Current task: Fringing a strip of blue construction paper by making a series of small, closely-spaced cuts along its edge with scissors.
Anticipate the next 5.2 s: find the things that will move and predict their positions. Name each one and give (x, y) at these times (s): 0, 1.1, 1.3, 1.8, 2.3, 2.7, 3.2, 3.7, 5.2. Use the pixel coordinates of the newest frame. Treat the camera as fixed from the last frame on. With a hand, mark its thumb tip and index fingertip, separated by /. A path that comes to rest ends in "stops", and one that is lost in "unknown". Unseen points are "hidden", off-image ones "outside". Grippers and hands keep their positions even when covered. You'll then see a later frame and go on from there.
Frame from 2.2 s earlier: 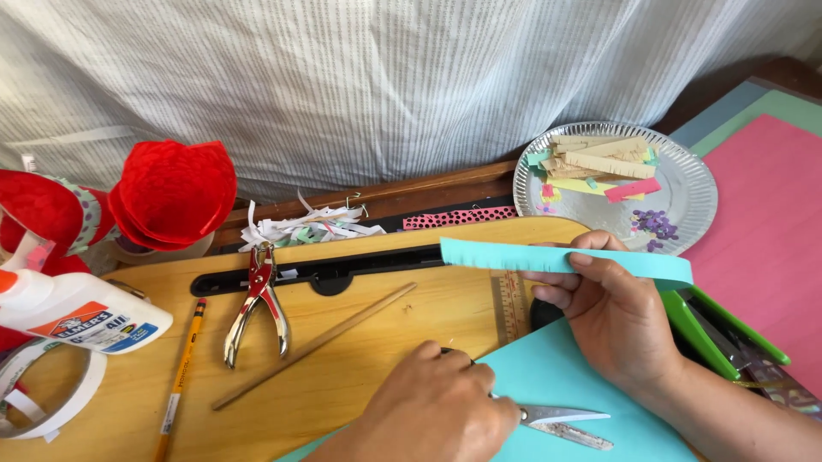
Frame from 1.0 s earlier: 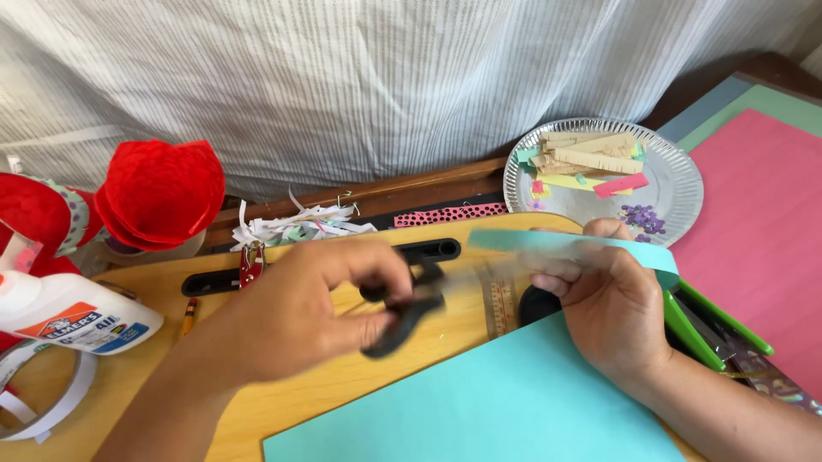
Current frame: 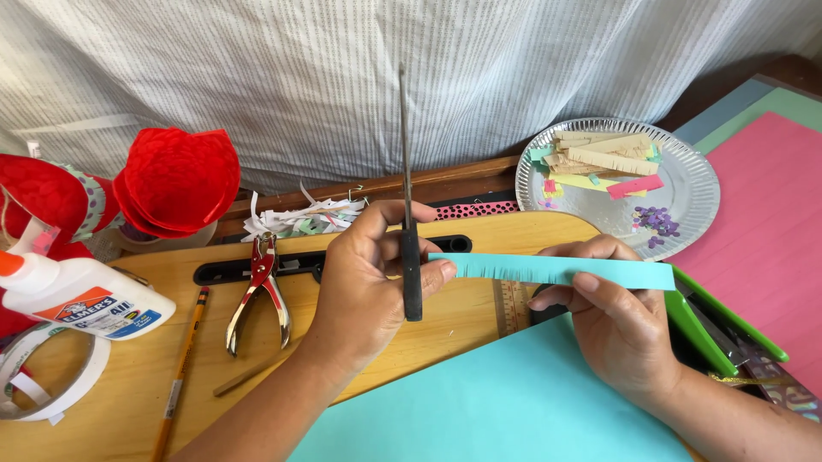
black-handled scissors: (408, 205) (561, 343) (559, 342) (550, 330) (512, 306) (515, 304) (518, 293) (459, 286) (476, 310)
fringed blue paper strip: (575, 271) (672, 238) (669, 252) (654, 282) (636, 311) (647, 284) (567, 307) (577, 293) (533, 322)
left hand: (454, 272)/(433, 222) (574, 435)/(574, 366) (573, 435)/(571, 355) (545, 396)/(554, 345) (536, 380)/(532, 315) (534, 378)/(534, 317) (508, 381)/(496, 348) (403, 347)/(433, 318) (396, 352)/(461, 300)
right hand: (581, 277)/(573, 269) (669, 251)/(669, 250) (653, 260)/(651, 264) (625, 282)/(620, 277) (564, 262)/(571, 228) (675, 244)/(563, 252) (558, 292)/(557, 279) (562, 263)/(542, 230) (530, 308)/(519, 265)

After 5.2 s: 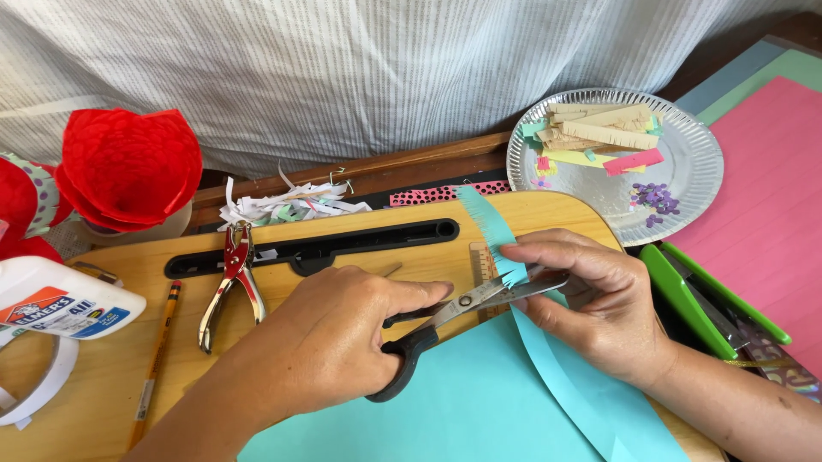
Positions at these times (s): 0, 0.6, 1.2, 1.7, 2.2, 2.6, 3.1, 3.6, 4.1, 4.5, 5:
black-handled scissors: (464, 302) (461, 303) (459, 305) (460, 304) (462, 303) (468, 289) (478, 280) (482, 274) (476, 278) stops
fringed blue paper strip: (525, 314) (526, 319) (525, 321) (525, 319) (525, 317) (543, 308) (555, 295) (561, 289) (555, 289) stops
left hand: (377, 350)/(448, 290) (369, 346)/(446, 290) (366, 349)/(444, 291) (367, 340)/(445, 290) (377, 337)/(446, 290) (392, 332)/(452, 273) (407, 342)/(466, 268) (421, 319)/(479, 251) (409, 323)/(466, 259) (399, 329)/(466, 261) (399, 323)/(466, 264)
right hand: (522, 299)/(510, 253) (518, 296)/(506, 250) (516, 298)/(504, 252) (518, 300)/(507, 253) (515, 299)/(508, 252) (532, 293)/(548, 218) (549, 272)/(553, 262) (568, 271)/(570, 254) (556, 275)/(558, 262) stops

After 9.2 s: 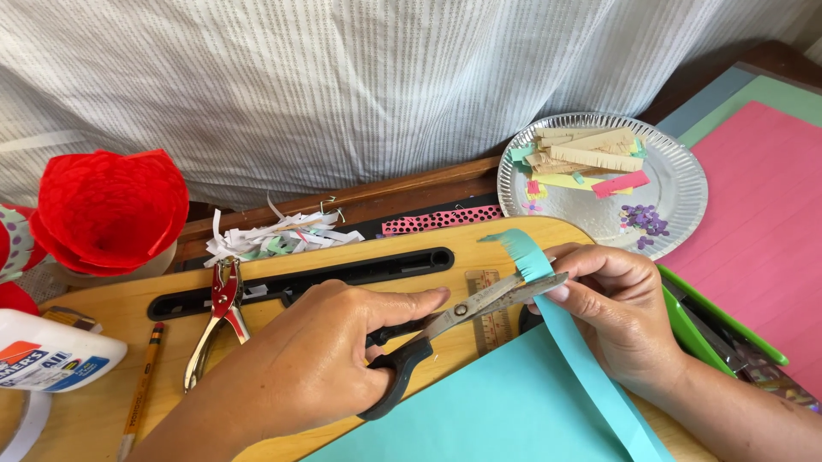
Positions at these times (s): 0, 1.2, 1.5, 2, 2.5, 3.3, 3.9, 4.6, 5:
left hand: (396, 368)/(448, 292) (396, 365)/(448, 294) (400, 362)/(451, 297) (400, 366)/(448, 292) (397, 357)/(450, 298) (404, 368)/(452, 297) (408, 357)/(449, 296) (415, 368)/(454, 296) (414, 364)/(455, 298)

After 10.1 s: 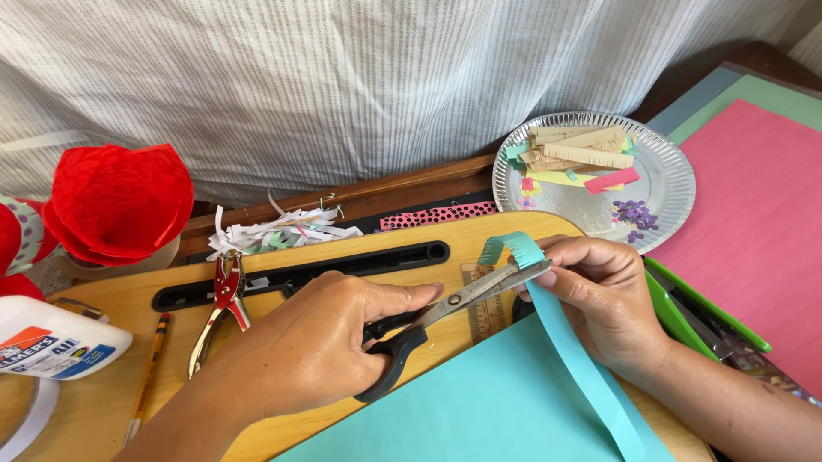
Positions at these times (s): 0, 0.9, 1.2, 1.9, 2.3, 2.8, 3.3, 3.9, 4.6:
black-handled scissors: (453, 300) (455, 299) (456, 300) (460, 302) (452, 296) (458, 297) (458, 296) (424, 350) (477, 402)
fringed blue paper strip: (538, 290) (538, 289) (538, 289) (536, 293) (539, 288) (538, 290) (536, 288) (565, 295) (571, 311)
left hand: (409, 350)/(445, 288) (390, 341)/(445, 292) (392, 342)/(447, 293) (421, 348)/(450, 293) (392, 350)/(443, 282) (407, 346)/(448, 286) (399, 343)/(448, 286) (335, 396)/(393, 353) (420, 415)/(448, 368)
right hand: (542, 277)/(538, 272) (542, 276)/(538, 272) (541, 276)/(537, 275) (539, 282)/(534, 276) (542, 273)/(538, 272) (540, 276)/(537, 274) (543, 275)/(538, 269) (561, 284)/(571, 285) (544, 304)/(558, 304)

